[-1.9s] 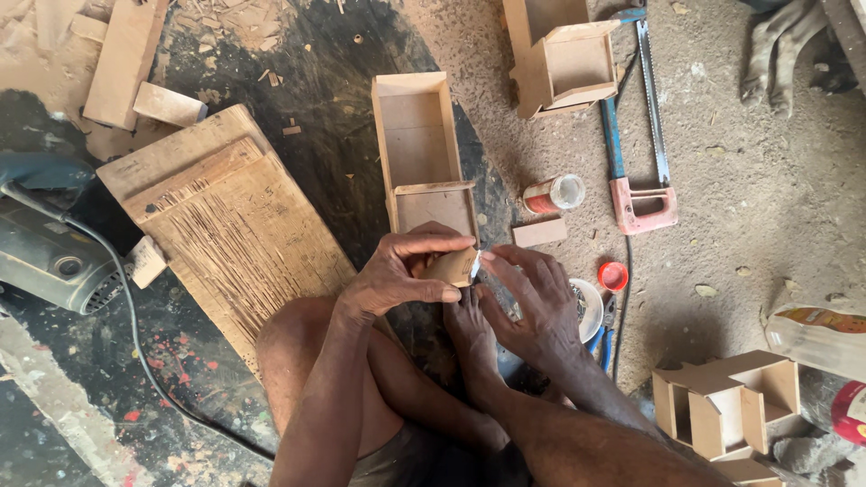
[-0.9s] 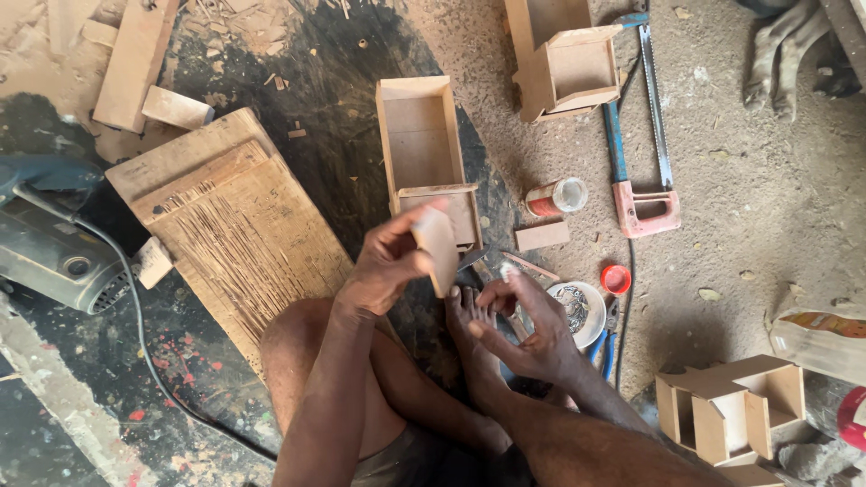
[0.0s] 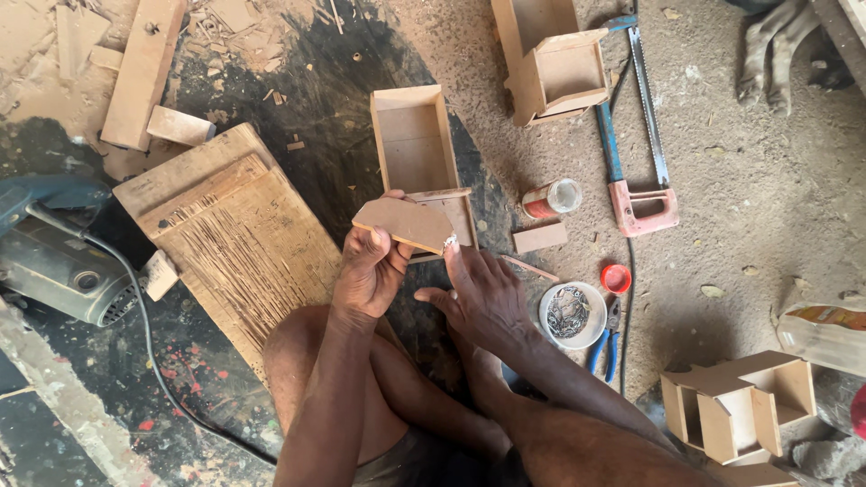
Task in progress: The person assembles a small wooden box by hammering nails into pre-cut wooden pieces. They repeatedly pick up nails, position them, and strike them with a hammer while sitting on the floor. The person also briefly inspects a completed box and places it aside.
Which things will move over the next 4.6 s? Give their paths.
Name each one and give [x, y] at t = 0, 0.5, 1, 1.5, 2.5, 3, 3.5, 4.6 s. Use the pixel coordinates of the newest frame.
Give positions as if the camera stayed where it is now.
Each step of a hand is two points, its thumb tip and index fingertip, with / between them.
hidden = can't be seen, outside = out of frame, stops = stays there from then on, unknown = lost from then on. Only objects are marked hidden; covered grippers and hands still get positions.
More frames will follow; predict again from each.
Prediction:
small wooden panel with cut corners: [405, 223] [403, 223] [403, 223] [399, 224] [388, 222] [399, 221] [383, 212] [442, 213]
wooden toy truck body: [422, 165] [422, 165] [422, 165] [422, 165] [422, 165] [422, 165] [455, 227] [464, 261]
left hand: [379, 230]/[397, 195] [375, 227]/[395, 194] [376, 227]/[398, 195] [375, 230]/[392, 196] [365, 230]/[379, 196] [393, 242]/[371, 199] [387, 239]/[339, 197] [442, 241]/[406, 194]
right hand: [420, 299]/[451, 245] [433, 285]/[461, 238] [427, 296]/[460, 229] [436, 312]/[463, 260] [545, 219]/[577, 193] [461, 263]/[512, 193] [499, 223]/[552, 155] [480, 240]/[524, 133]

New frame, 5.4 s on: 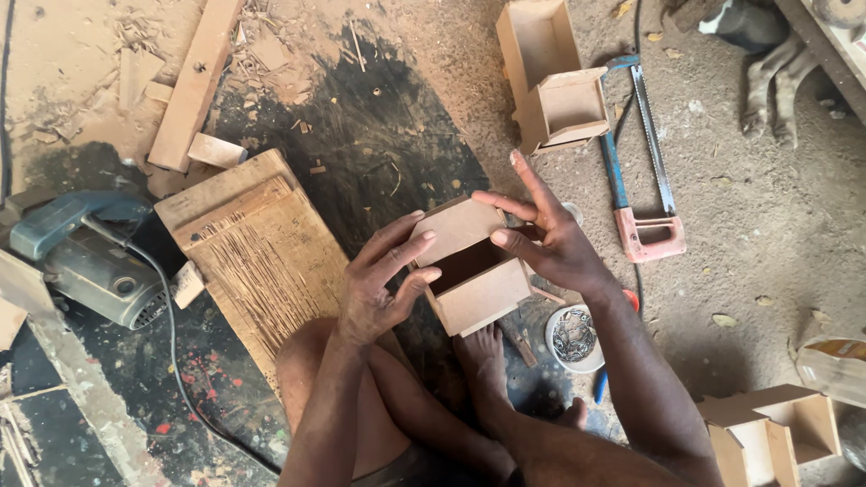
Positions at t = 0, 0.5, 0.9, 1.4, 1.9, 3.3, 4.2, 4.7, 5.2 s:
small wooden panel with cut corners: [457, 229] [457, 230] [459, 233] [463, 232] [464, 233] [471, 240] [474, 248] stops
wooden toy truck body: [471, 271] [470, 271] [472, 274] [476, 275] [476, 275] [474, 282] [478, 286] stops
left hand: [440, 276]/[430, 235] [431, 271]/[434, 238] [436, 275]/[438, 246] [438, 271]/[437, 245] [439, 271]/[438, 246] [421, 271]/[440, 240] [439, 286]/[426, 237] [442, 284]/[430, 237] [443, 299]/[427, 241]
right hand: [496, 236]/[518, 153] [497, 236]/[516, 154] [500, 237]/[515, 159] [504, 240]/[510, 165] [502, 222]/[512, 154] [509, 256]/[491, 203] [515, 268]/[503, 192] [516, 270]/[500, 180] [515, 271]/[507, 179]

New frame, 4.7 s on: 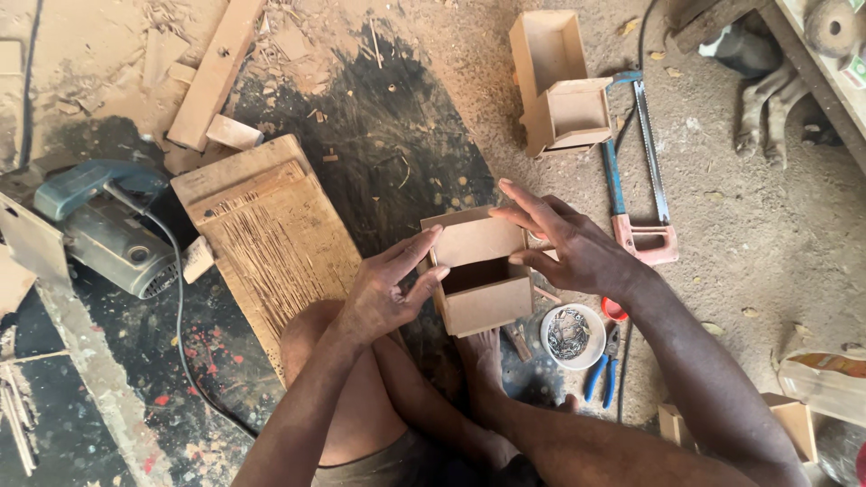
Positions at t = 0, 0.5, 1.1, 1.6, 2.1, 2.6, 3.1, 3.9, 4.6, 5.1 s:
small wooden panel with cut corners: [479, 241] [478, 243] [475, 245] [485, 237] [509, 230] hidden hidden hidden hidden hidden
wooden toy truck body: [482, 276] [483, 278] [480, 277] [485, 273] [504, 267] [407, 193] [392, 185] [399, 179] stops
white bowl of nails: [572, 335] [572, 335] [572, 335] [572, 335] [572, 335] [572, 335] [572, 335] [572, 335] [572, 335] [555, 306]
left hand: [445, 274]/[436, 228] [446, 289]/[434, 231] [445, 320]/[431, 299] [454, 342]/[432, 219] [464, 306]/[465, 221] [403, 237]/[456, 181] [406, 221]/[446, 189] [453, 245]/[470, 222] [517, 337]/[520, 325] [533, 338]/[530, 337]
right hand: [516, 265]/[507, 177] [516, 266]/[513, 176] [509, 269]/[515, 177] [523, 261]/[548, 183] [557, 243]/[589, 195] [524, 288]/[543, 251] [529, 300]/[543, 270] [550, 242]/[567, 225] [580, 327]/[602, 291] [565, 298]/[599, 267]

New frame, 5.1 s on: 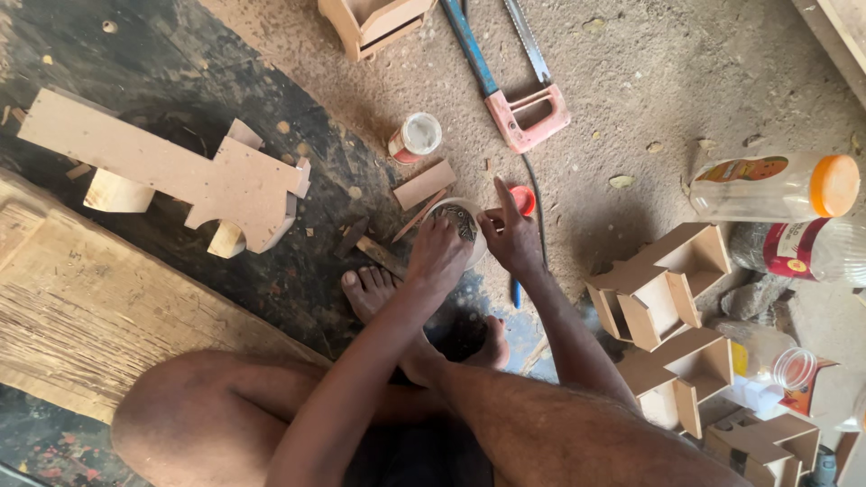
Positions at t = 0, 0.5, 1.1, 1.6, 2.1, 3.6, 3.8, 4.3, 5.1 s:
white bowl of nails: [455, 231] [452, 230] [453, 231] [447, 239] [433, 236] stops
left hand: [457, 254]/[454, 253] [469, 237]/[467, 225] [471, 257]/[471, 250] [414, 223]/[426, 216] [307, 176]/[308, 168] [314, 174]/[306, 152] stops
right hand: [470, 208]/[494, 160] [473, 212]/[493, 167] [479, 214]/[500, 173] [454, 237]/[463, 205] [405, 262]/[400, 213] [411, 269]/[419, 284] [412, 271]/[419, 284] [411, 272]/[418, 283] [418, 267]/[412, 271]

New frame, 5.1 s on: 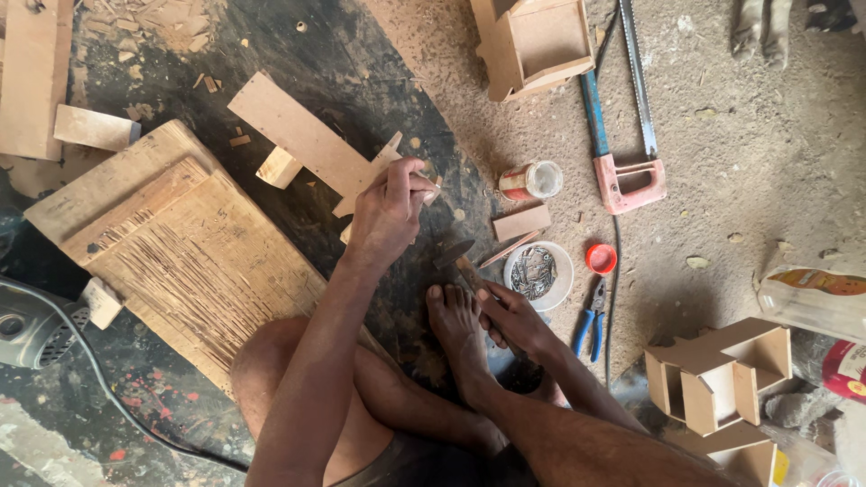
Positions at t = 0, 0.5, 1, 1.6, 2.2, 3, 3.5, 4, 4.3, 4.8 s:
hammer with wooden handle: [471, 275] [477, 263] [497, 233] [502, 232] [497, 228] [482, 216] [480, 218] [478, 217] [494, 211] [480, 213]
right hand: [481, 293]/[470, 295] [483, 296]/[482, 262] [493, 273]/[517, 235] [499, 272]/[517, 237] [493, 269]/[517, 227] [490, 257]/[503, 215] [491, 256]/[509, 216] [492, 257]/[501, 214] [495, 253]/[513, 208] [494, 255]/[509, 213]

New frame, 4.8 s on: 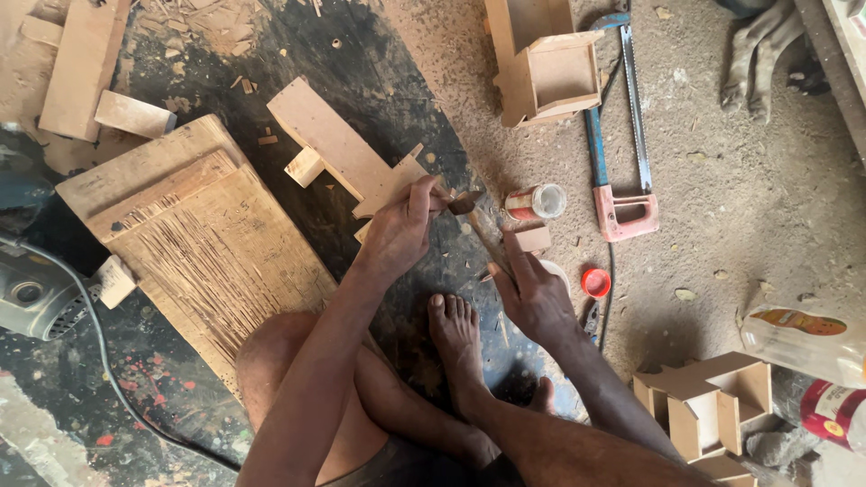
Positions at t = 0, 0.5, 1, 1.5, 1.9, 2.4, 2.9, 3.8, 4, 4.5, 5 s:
hammer with wooden handle: [483, 231] [500, 226] [490, 227] [497, 225] [500, 228] [481, 225] [483, 224] [603, 241] [601, 242] [597, 244] [586, 247]
left hand: [428, 207]/[434, 176] [432, 210]/[434, 174] [434, 210]/[434, 172] [433, 213]/[435, 171] [436, 214]/[434, 172] [429, 218]/[431, 171] [428, 217]/[431, 170] [524, 294]/[523, 286] [531, 293]/[530, 285] [527, 301]/[523, 295] [539, 302]/[534, 293]
right hand: [495, 271]/[512, 232] [502, 264]/[523, 224] [501, 262]/[517, 225] [496, 262]/[515, 220] [495, 262]/[514, 220] [492, 264]/[506, 224] [490, 266]/[505, 224] [586, 280]/[611, 242] [585, 280]/[610, 243] [582, 284]/[607, 249] [573, 287]/[595, 254]

